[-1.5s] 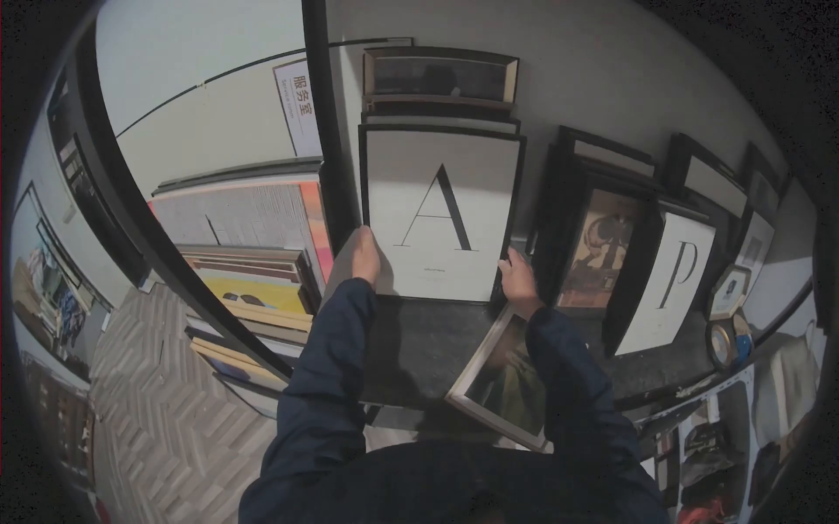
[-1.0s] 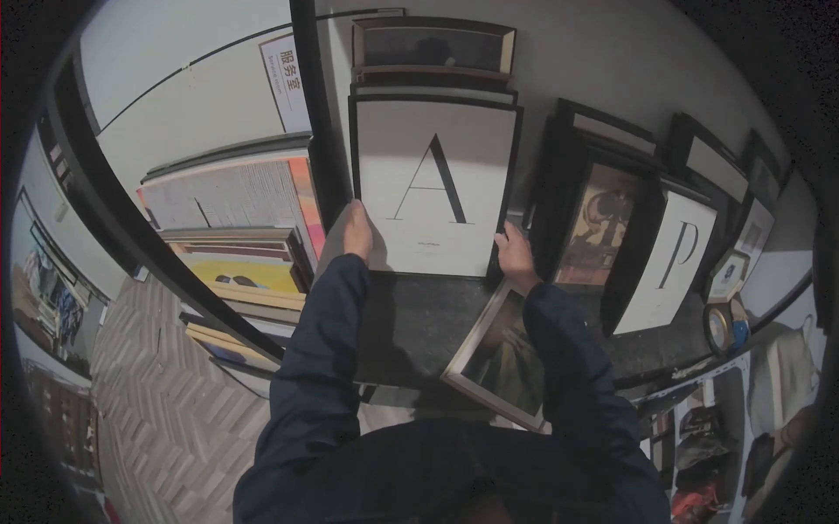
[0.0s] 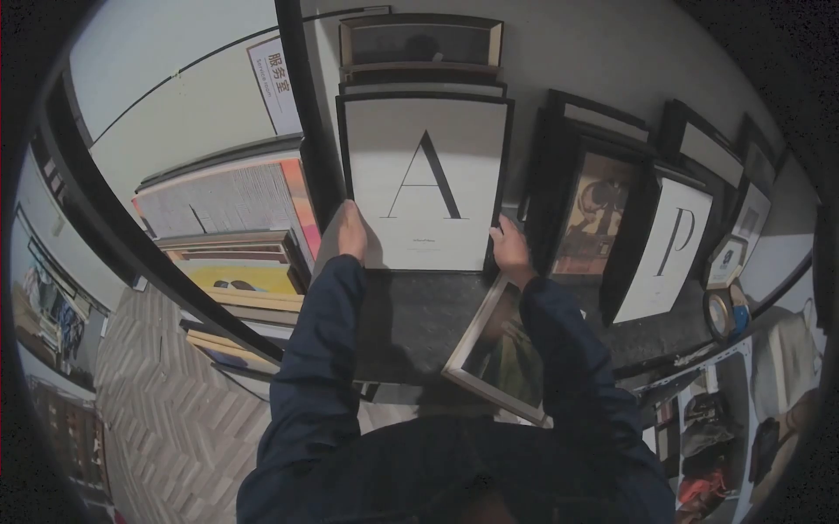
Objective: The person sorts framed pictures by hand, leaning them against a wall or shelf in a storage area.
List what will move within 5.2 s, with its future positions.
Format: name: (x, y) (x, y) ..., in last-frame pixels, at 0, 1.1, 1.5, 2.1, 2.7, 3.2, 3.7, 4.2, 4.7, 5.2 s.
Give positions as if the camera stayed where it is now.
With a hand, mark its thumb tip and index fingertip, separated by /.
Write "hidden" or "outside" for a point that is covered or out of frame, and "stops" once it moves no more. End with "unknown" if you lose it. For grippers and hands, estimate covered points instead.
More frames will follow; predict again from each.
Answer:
black-framed letter A print: (423, 183) (489, 167) (594, 281) (661, 362) (677, 348) (671, 340) stops
left hand: (344, 203)/(348, 211) (415, 202)/(409, 201) (599, 277)/(577, 262) (694, 335)/(680, 330) (657, 313)/(641, 309) (662, 325)/(645, 323) (662, 338)/(651, 337) (671, 387)/(659, 387) (661, 382)/(650, 381) (650, 373)/(640, 374)
right hand: (493, 226)/(500, 217) (617, 309)/(621, 278) (665, 399)/(663, 386) (713, 420)/(705, 416) (732, 372)/(722, 375) (735, 356)/(724, 362) (734, 351)/(723, 356) (733, 356)/(720, 358) (734, 357)/(721, 361) (739, 350)/(727, 357)

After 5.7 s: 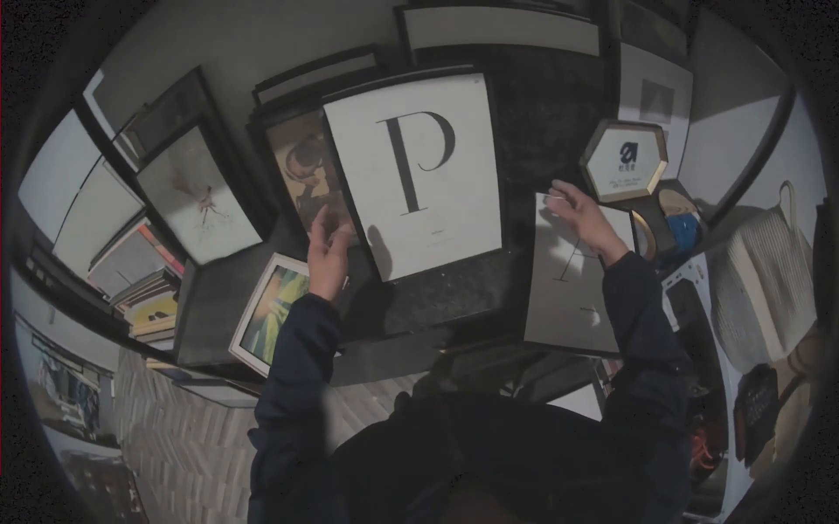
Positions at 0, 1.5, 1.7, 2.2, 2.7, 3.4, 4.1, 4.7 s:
black-framed letter P print: (417, 170) (315, 186) (320, 200) (356, 204) (360, 203) (363, 188) (206, 188) (231, 194)
left hand: (347, 225)/(330, 210) (264, 251)/(242, 257) (268, 256)/(247, 262) (280, 251)/(268, 258) (282, 261)/(276, 255) (272, 262)/(267, 234) (162, 248)/(156, 237) (183, 236)/(182, 230)
right hand: (551, 196)/(554, 183) (423, 216)/(434, 183) (427, 228)/(434, 196) (450, 231)/(456, 194) (463, 216)/(460, 189) (444, 230)/(450, 193) (265, 193)/(270, 193) (276, 199)/(287, 185)

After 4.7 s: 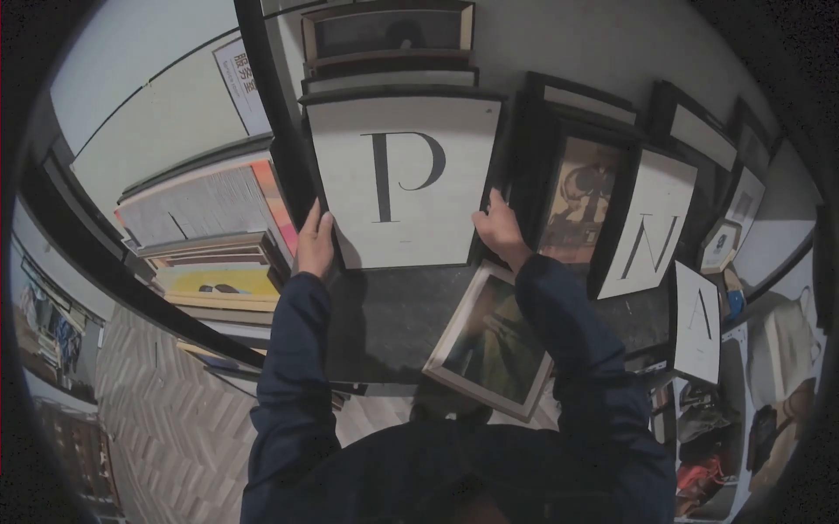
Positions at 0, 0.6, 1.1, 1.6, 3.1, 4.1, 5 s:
black-framed letter P print: (402, 179) (396, 170) (397, 165) (394, 164) (398, 164) (399, 163) (391, 166)
left hand: (325, 216)/(316, 203) (320, 203)/(316, 195) (318, 201)/(316, 193) (320, 202)/(316, 197) (325, 221)/(330, 229) stops
right hand: (481, 211)/(487, 196) (474, 195)/(481, 177) (471, 192)/(480, 176) (467, 192)/(478, 175) (466, 230)/(464, 217) (465, 230)/(464, 212) (461, 233)/(461, 223)

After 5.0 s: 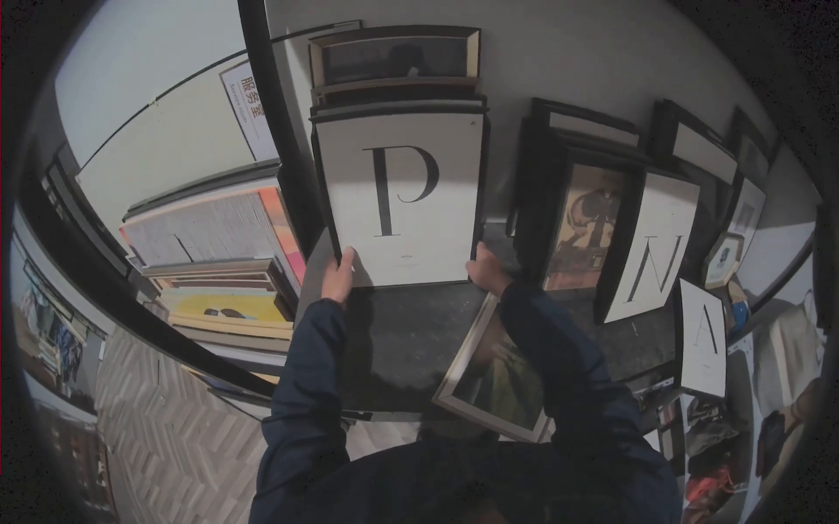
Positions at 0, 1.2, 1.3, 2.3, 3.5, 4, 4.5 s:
black-framed letter N print: (654, 246) (654, 246) (654, 246) (634, 238) (612, 196) (422, 191) (392, 210)
left hand: (348, 248)/(335, 261) (350, 250)/(339, 259) (348, 250)/(336, 260) (609, 299)/(599, 279) (558, 266)/(523, 243) (345, 257)/(333, 246) (321, 259)/(322, 258)
right hand: (471, 263)/(470, 254) (471, 262)/(470, 253) (470, 262)/(475, 247) (687, 269)/(685, 268) (683, 250)/(674, 249) (518, 224)/(521, 221) (483, 236)/(478, 230)

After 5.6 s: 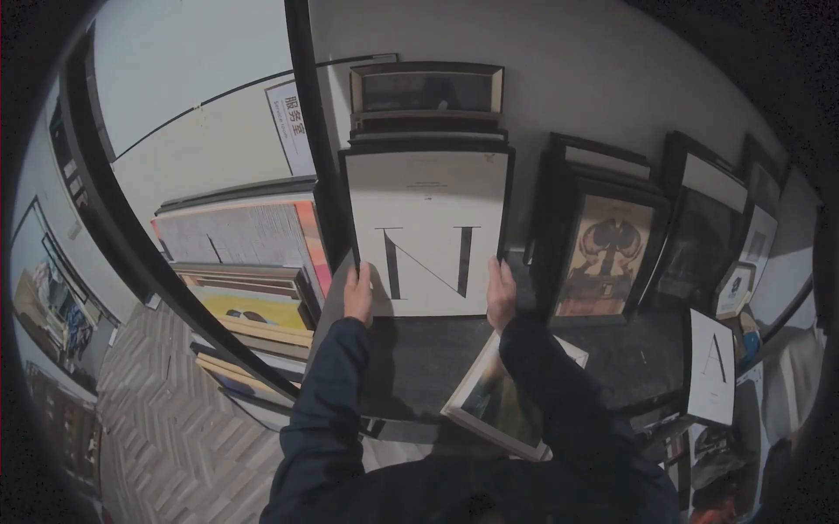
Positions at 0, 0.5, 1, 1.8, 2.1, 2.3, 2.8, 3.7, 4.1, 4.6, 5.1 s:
left hand: (363, 262)/(354, 267) (369, 261)/(357, 266) (365, 267)/(363, 278) (346, 227)/(345, 243) (342, 225)/(345, 237) (347, 225)/(344, 238) (350, 240)/(353, 247) (353, 259)/(367, 272) (330, 269)/(362, 276) (348, 260)/(349, 265) (352, 247)/(359, 256)
right hand: (497, 261)/(491, 259) (497, 265)/(499, 265) (484, 274)/(499, 277) (507, 231)/(500, 236) (506, 231)/(499, 236) (506, 231)/(501, 236) (507, 243)/(501, 249) (514, 265)/(506, 274) (513, 265)/(503, 276) (506, 267)/(504, 266) (500, 257)/(506, 253)

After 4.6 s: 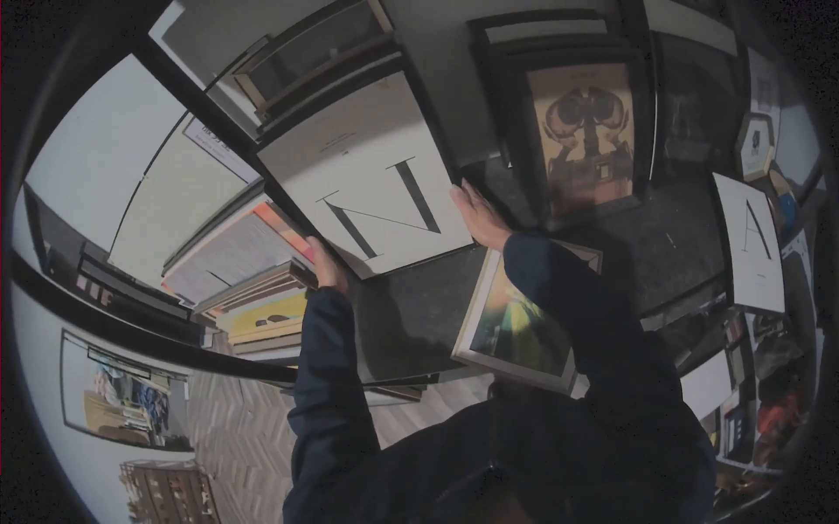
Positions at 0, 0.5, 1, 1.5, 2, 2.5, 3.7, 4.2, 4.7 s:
black-framed letter A print: (751, 241) (751, 241) (751, 241) (751, 241) (751, 241) (751, 241) (761, 249) (762, 256) (778, 269)
left hand: (306, 241)/(320, 242) (300, 229)/(322, 231) (305, 231)/(319, 230) (303, 226)/(300, 221) (404, 223)/(391, 188) (523, 295)/(530, 271) (698, 347)/(688, 328) (702, 333)/(688, 320) (716, 307)/(701, 291)
right hand: (455, 187)/(464, 184) (437, 180)/(456, 169) (434, 185)/(457, 170) (445, 184)/(470, 168) (588, 261)/(580, 258) (725, 340)/(726, 332) (787, 269)/(779, 280) (786, 279)/(781, 290) (796, 311)/(784, 319)

